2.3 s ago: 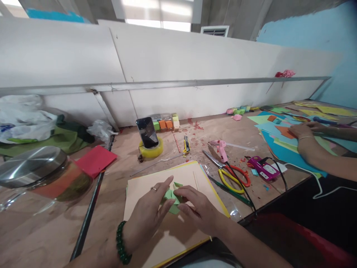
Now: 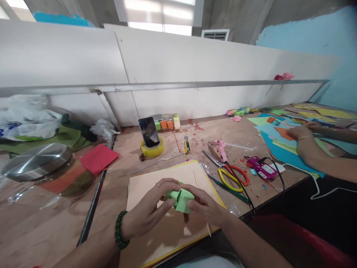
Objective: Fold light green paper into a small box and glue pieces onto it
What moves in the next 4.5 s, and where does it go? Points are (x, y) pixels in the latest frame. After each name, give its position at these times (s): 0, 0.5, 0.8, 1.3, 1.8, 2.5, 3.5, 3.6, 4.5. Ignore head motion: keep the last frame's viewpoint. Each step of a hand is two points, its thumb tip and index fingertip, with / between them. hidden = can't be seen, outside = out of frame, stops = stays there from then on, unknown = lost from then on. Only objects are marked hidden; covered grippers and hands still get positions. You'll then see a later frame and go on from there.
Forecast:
left hand: (173, 200)/(182, 191) (172, 200)/(186, 184) (173, 197)/(187, 186) (172, 199)/(185, 185) (175, 205)/(181, 180) (173, 204)/(179, 177) (171, 204)/(181, 179) (172, 204)/(180, 179) (172, 199)/(184, 183)

